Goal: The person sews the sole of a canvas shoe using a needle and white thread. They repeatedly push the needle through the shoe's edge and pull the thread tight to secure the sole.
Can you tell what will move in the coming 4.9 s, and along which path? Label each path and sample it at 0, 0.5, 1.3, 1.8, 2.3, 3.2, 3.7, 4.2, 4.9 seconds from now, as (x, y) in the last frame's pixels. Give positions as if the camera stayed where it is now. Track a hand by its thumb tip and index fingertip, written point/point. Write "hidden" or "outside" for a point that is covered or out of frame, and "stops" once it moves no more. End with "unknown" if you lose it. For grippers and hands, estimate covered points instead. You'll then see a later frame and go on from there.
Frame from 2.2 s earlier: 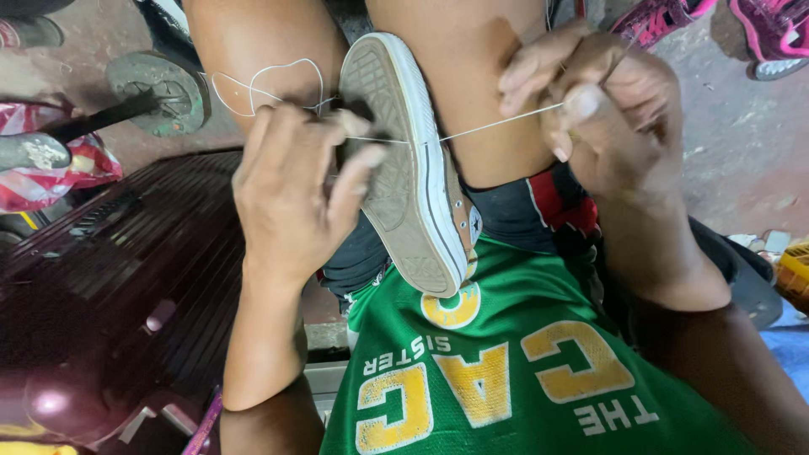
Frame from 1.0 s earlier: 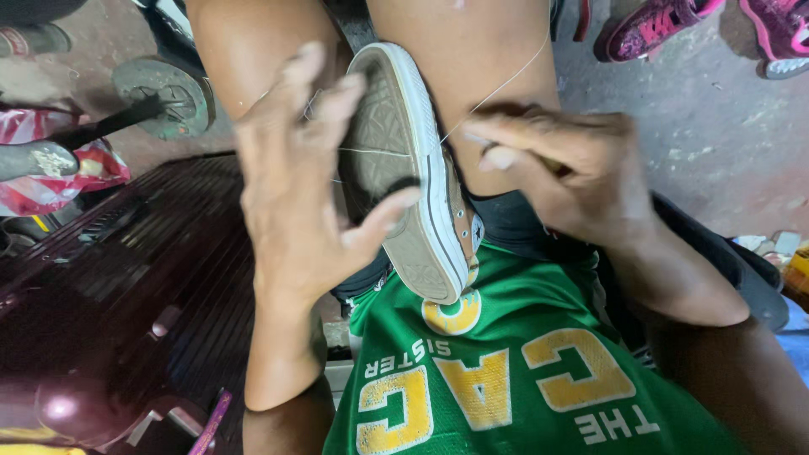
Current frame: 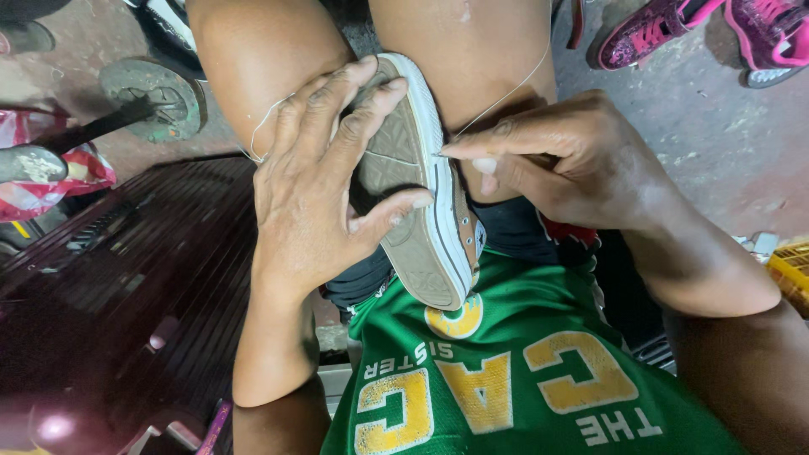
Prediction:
brown canvas sneaker with white sole edge: (410, 182) (404, 180) (399, 198) (390, 188) (384, 192) (409, 238) (402, 226) (390, 219) (403, 221)
sewing awl with yellowish handle: (521, 157) (486, 159) (488, 150) (477, 140) (472, 144) (493, 207) (469, 194) (450, 193) (467, 192)
white thread: (449, 140) (449, 140) (449, 140) (449, 140) (449, 140) (363, 183) (414, 160) (428, 172) (442, 159)
left hand: (433, 200)/(396, 85) (419, 193)/(377, 85) (406, 210)/(360, 111) (405, 197)/(355, 103) (394, 215)/(334, 128) (286, 264)/(296, 262) (387, 204)/(385, 186) (381, 208)/(366, 201) (411, 214)/(381, 201)
right hand: (486, 158)/(452, 145) (474, 152)/(435, 142) (454, 160)/(438, 161) (447, 154)/(434, 151) (435, 159)/(443, 147) (472, 211)/(461, 201) (460, 198)/(448, 187) (454, 192)/(438, 180) (443, 198)/(498, 184)

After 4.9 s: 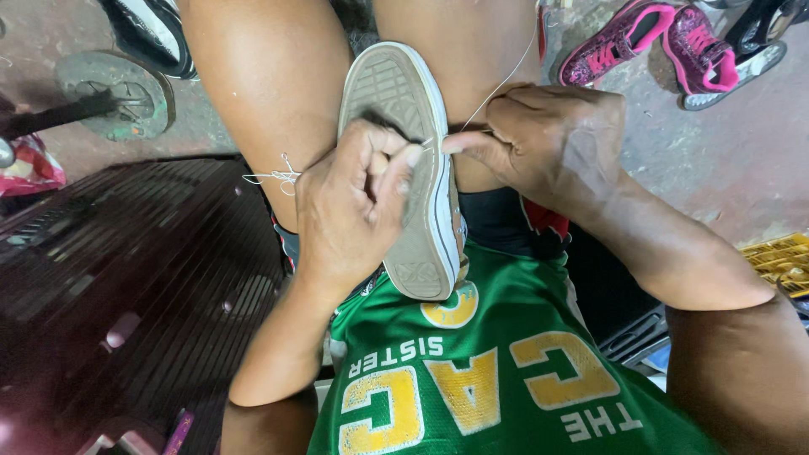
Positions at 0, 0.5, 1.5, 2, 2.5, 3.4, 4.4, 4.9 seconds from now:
brown canvas sneaker with white sole edge: (411, 171) (416, 173) (437, 175) (417, 177) (414, 174) (393, 167) (394, 162) (405, 156)
sewing awl with yellowish handle: (474, 143) (563, 138) (584, 151) hidden hidden (461, 140) (481, 149) (473, 125)
white thread: (426, 144) (459, 136) (496, 165) (501, 135) (465, 137) (418, 135) (375, 126) (401, 123)
left hand: (420, 161)/(392, 145) (458, 170)/(413, 123) (472, 179)/(496, 86) (470, 186)/(438, 64) (464, 169)/(422, 42) (334, 185)/(340, 181) (293, 138)/(239, 78) (378, 110)/(342, 156)
right hand: (450, 148)/(504, 135) (526, 127)/(577, 135) (517, 162)/(527, 159) unknown

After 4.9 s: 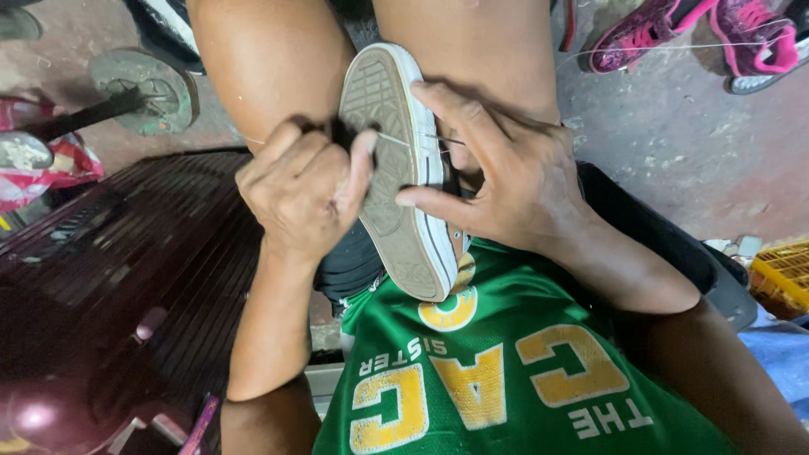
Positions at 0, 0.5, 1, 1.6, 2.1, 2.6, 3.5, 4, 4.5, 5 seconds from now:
brown canvas sneaker with white sole edge: (399, 172) (403, 163) (403, 163) (403, 163) (422, 177) (416, 177) (392, 173) stops
sewing awl with yellowish handle: (461, 144) (552, 137) (517, 80) (616, 70) (521, 171) (510, 165) (489, 132) (494, 121) (488, 119) (492, 124)
white thread: (394, 140) (444, 143) (444, 135) (446, 125) (383, 143) stops
left hand: (371, 128)/(336, 174) (318, 143)/(318, 161) (413, 138)/(341, 147) (255, 94)/(185, 66) (456, 174)/(402, 56) (451, 177)/(394, 67) (429, 186)/(379, 63) (422, 188)/(380, 66) (418, 184)/(378, 64) (406, 182)/(344, 116)
right hand: (405, 202)/(429, 88) (495, 142)/(515, 147) (486, 97)/(498, 122) (673, 17)/(594, 38) (481, 161)/(465, 136) (476, 161)/(448, 135) (453, 137)/(435, 127) (458, 131)/(450, 134) (445, 139)/(450, 134) (448, 141)/(456, 136)

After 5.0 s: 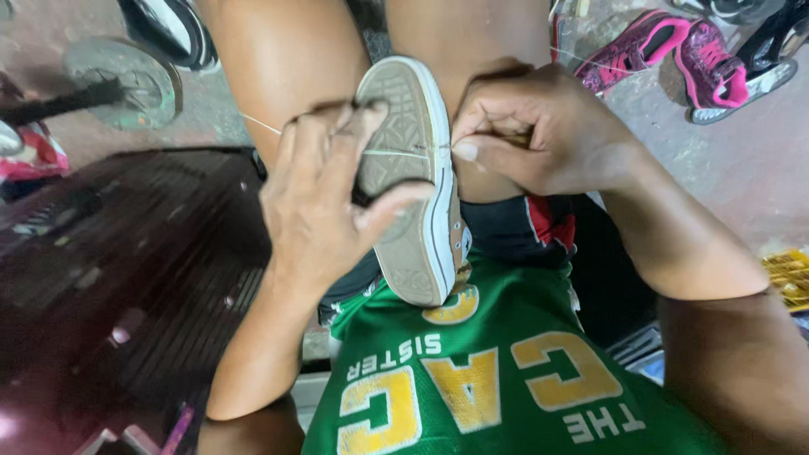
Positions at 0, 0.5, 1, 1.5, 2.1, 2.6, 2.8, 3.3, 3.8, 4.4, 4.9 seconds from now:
brown canvas sneaker with white sole edge: (407, 181) (410, 185) (419, 184) (415, 180) (414, 187) (432, 200) (435, 207) (439, 201) (445, 196) (438, 192) (452, 198)
sewing awl with yellowish handle: (506, 136) (506, 150) (492, 155) (480, 156) (514, 156) (565, 179) (561, 182) (560, 162) (525, 162) (524, 174) (544, 130)
white thread: (398, 153) (380, 180) (425, 157) (424, 152) (425, 152) (479, 160) (481, 165) (492, 151) (474, 153) (468, 169) (474, 151)
left hand: (423, 188)/(369, 120) (290, 180)/(299, 186) (414, 159)/(412, 141) (404, 162)/(396, 142) (457, 184)/(392, 133) (477, 206)/(454, 170) (492, 188)/(498, 170) (477, 187)/(476, 177) (454, 156)/(458, 150) (431, 172)/(445, 102) (479, 191)/(471, 75)
right hand: (463, 151)/(471, 146) (472, 156)/(473, 148) (475, 155)/(475, 147) (449, 153)/(479, 149) (476, 154)/(528, 143) (518, 174)/(573, 177) (513, 178)/(570, 181) (512, 154)/(565, 159) (463, 193)/(492, 167) (483, 178)/(499, 168) (521, 109)/(526, 110)

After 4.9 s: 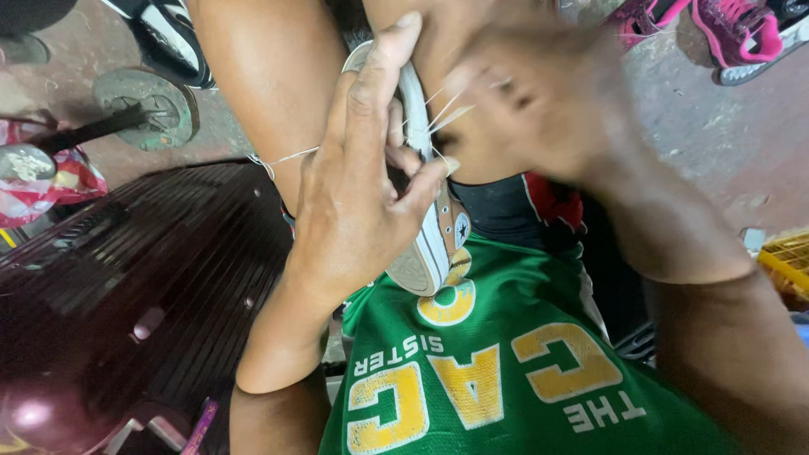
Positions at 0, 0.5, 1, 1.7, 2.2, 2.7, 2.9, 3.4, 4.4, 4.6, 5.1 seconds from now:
brown canvas sneaker with white sole edge: (407, 169) (389, 176) (394, 177) (381, 168) (375, 162) (377, 162) (378, 163) (378, 156) (385, 147) (385, 147) (398, 159)
sewing awl with yellowish handle: (512, 96) hidden hidden (451, 134) (445, 133) (462, 139) (497, 145) (433, 112) (481, 39) (493, 37) (553, 80)
white thread: (437, 124) (474, 87) (429, 123) (419, 119) (371, 140) (373, 130) (384, 139) (366, 116) (433, 137) (436, 140) (437, 114)
left hand: (440, 162)/(392, 35) (426, 165)/(364, 28) (431, 156)/(364, 29) (312, 164)/(321, 159) (227, 151)/(184, 212) (283, 138)/(230, 99) (364, 152)/(310, 142) (298, 80)/(286, 133) (383, 128)/(300, 134) (374, 125)/(296, 136) (428, 166)/(341, 35)
right hand: (485, 77)/(491, 77) (756, 14)/outside (465, 121)/(445, 84) (389, 169)/(393, 97) (390, 159)/(397, 111) (415, 193)/(437, 60) (433, 210)/(456, 45) (386, 160)/(391, 53) (455, 59)/(475, 96) (449, 47)/(473, 89) (584, 23)/(525, 16)

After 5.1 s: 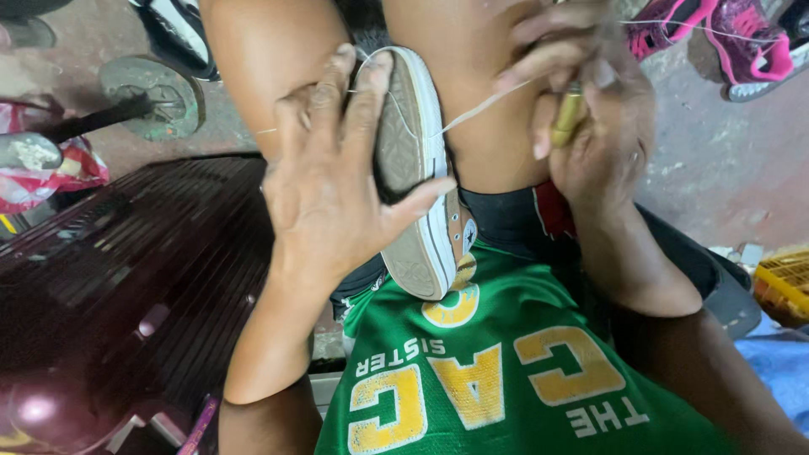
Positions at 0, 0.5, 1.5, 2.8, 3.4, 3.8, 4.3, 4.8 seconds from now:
brown canvas sneaker with white sole edge: (415, 173) (417, 197) (412, 237) (403, 279) (410, 290) (406, 275) (396, 240) (380, 229)
sewing awl with yellowish handle: (569, 109) (510, 170) (499, 193) (475, 244) (481, 240) (477, 230) (476, 284) (455, 270)
white thread: (449, 126) (391, 134) stops
left hand: (443, 182)/(370, 57) (423, 175)/(418, 73) (429, 230)/(417, 163) (422, 279)/(389, 213) (429, 285)/(413, 231) (415, 281)/(402, 189) (387, 251)/(379, 147) (377, 242)/(357, 140)
right hand: (602, 59)/(544, 46) (479, 163)/(462, 130) (459, 218)/(468, 199) (438, 259)/(442, 236) (444, 253)/(458, 235) (467, 236)/(457, 224) (460, 267)/(431, 258) (445, 258)/(405, 244)

